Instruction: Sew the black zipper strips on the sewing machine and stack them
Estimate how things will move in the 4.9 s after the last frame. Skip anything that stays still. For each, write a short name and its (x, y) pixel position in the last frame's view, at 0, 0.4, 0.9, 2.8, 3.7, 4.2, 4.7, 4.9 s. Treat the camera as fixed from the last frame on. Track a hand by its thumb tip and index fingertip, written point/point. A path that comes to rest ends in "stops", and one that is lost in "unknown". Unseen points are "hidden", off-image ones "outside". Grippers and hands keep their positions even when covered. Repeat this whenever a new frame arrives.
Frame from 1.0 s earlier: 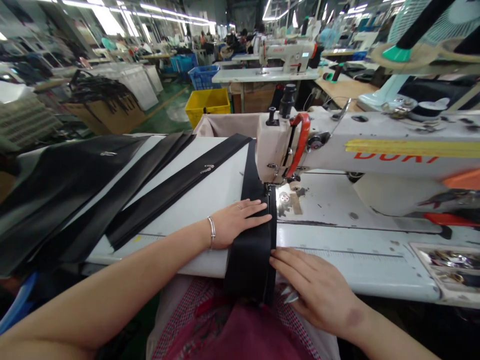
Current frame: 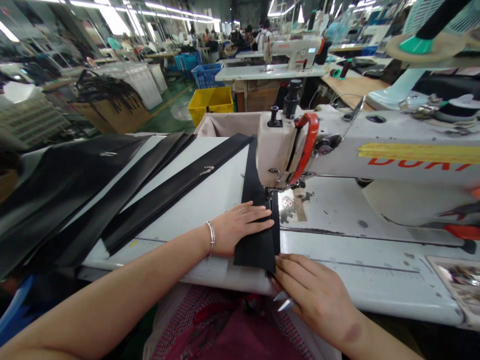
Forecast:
black zipper strip: (256, 205) (256, 194) (254, 180) (251, 167) stops
black zipper strip: (180, 187) (180, 187) (180, 187) (239, 217) (272, 249) (300, 275) (300, 271) (305, 274)
plain black strip: hidden hidden hidden hidden (127, 175) (193, 248) (225, 246) (252, 257)
metal thread snips: (283, 301) (283, 275) (280, 237) hidden hidden (289, 248) (284, 233) (285, 232)
left hand: (240, 250)/(275, 224) (262, 253)/(276, 225) (264, 248)/(273, 220) (229, 217)/(233, 206) (139, 199)/(131, 200) (173, 280)/(205, 276) (220, 197)/(234, 191) (244, 232)/(264, 220)
right hand: (287, 283)/(272, 273) (287, 264)/(273, 256) (284, 235)/(272, 225) (253, 253)/(249, 240) unknown

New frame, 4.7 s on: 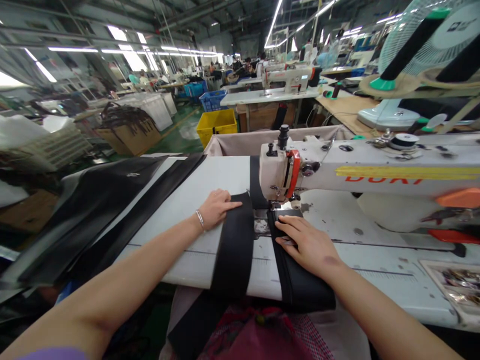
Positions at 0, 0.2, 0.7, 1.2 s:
black zipper strip: (301, 272) (305, 272) (302, 265) (299, 262)
plain black strip: (235, 255) (260, 264) stops
left hand: (230, 210)/(241, 205) (251, 241)/(269, 230) (259, 236)/(277, 225) (259, 234)/(279, 224)

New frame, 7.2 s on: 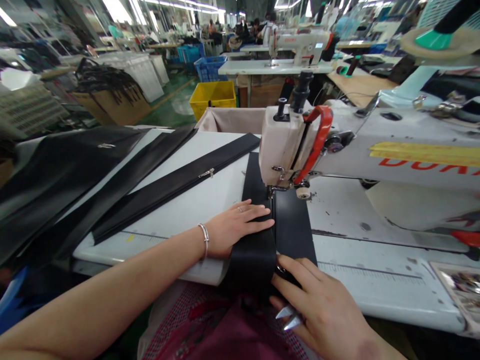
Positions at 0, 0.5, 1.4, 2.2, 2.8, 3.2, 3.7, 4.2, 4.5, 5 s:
black zipper strip: (294, 240) (293, 232) (298, 262) (296, 239) (295, 224) (293, 213) (289, 203) (282, 193) (260, 176) (258, 173)
plain black strip: (253, 245) (252, 240) (253, 254) (255, 243) (256, 213) (257, 198) (255, 189) (253, 179) (252, 173) (252, 171)
metal thread snips: (289, 318) (288, 309) hidden (294, 313) (292, 313) (292, 290) (285, 252) (281, 222) (279, 213) (277, 215)
left hand: (243, 249)/(274, 224) (246, 247)/(274, 220) (251, 257)/(280, 238) (249, 254)/(275, 231) (243, 253)/(276, 231) (262, 259)/(276, 231) (260, 253)/(270, 230) (266, 224)/(272, 209) (267, 218)/(270, 205) (267, 220)/(270, 206)
right hand: (282, 298)/(271, 281) (285, 288)/(270, 279) (281, 208)/(287, 210) (288, 292)/(275, 273) (288, 293)/(275, 273) (293, 272)/(274, 261) (285, 244)/(275, 233) (281, 218)/(275, 208) (281, 211)/(275, 199) (280, 212)/(274, 197)

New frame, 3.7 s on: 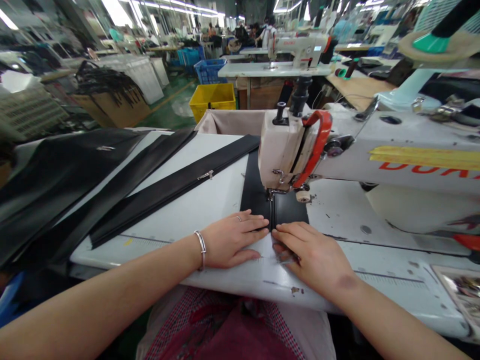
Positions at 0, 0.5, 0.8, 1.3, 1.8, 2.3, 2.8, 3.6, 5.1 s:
black zipper strip: (180, 183) (180, 183) (180, 183) (180, 183) (178, 183) (264, 282) (292, 271) (306, 293) (300, 278)
black zipper strip: (289, 207) (282, 196) (260, 179) (257, 176) (255, 170) stops
plain black strip: (255, 192) (253, 182) (252, 176) (252, 174) (250, 168) stops
plain black strip: hidden hidden hidden hidden hidden hidden (118, 185) (195, 239) (253, 262)
metal thread snips: (285, 256) (281, 225) (279, 216) (277, 218) (253, 263) (280, 237) (297, 317) (286, 244) (281, 229)
left hand: (260, 257)/(270, 233) (266, 228)/(272, 212) (267, 221)/(269, 208) (267, 223)/(270, 208) (202, 196)/(199, 187) (184, 203)/(188, 197) (136, 199)/(130, 202) (197, 196)/(209, 181) (253, 232)/(277, 217)
right hand: (285, 247)/(275, 237) (281, 221)/(274, 211) (281, 214)/(275, 202) (280, 215)/(273, 199) (255, 252)/(244, 234) (279, 238)/(282, 222) (291, 306)/(281, 274) (280, 237)/(274, 217) (281, 225)/(275, 211)

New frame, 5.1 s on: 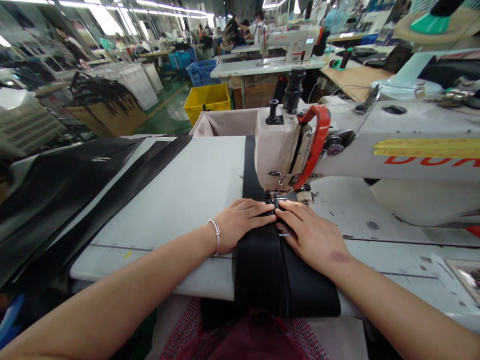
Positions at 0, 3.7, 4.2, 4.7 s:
black zipper strip: (307, 285) (308, 333) (304, 297) (298, 264)
plain black strip: (257, 268) (253, 317) (256, 292) (258, 264)
metal thread snips: (284, 231) hidden hidden (298, 356)
left hand: (255, 236)/(279, 219) (239, 307)/(280, 289) (244, 302)/(280, 268) (250, 267)/(279, 241)

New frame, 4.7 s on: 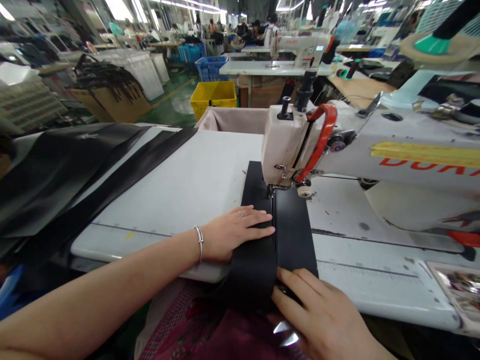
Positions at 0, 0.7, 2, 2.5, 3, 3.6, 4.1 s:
black zipper strip: (294, 250) (293, 240) (294, 255) (296, 240) (295, 223) (292, 208) (288, 201)
plain black strip: (255, 252) (253, 242) (251, 250) (256, 240) (257, 215) (258, 196) (256, 186)
metal thread snips: (287, 333) (286, 306) hidden (293, 320) (292, 321) (288, 282) (283, 248)
left hand: (247, 255)/(277, 233) (247, 248)/(275, 224) (251, 255)/(281, 236) (248, 249)/(276, 226) (242, 248)/(277, 226) (264, 254)/(277, 227) (261, 248)/(272, 224)
right hand: (284, 310)/(270, 292) (284, 287)/(272, 274) (284, 184)/(285, 184) (289, 296)/(274, 278) (292, 300)/(275, 278) (291, 267)/(274, 258) (284, 241)/(275, 230)

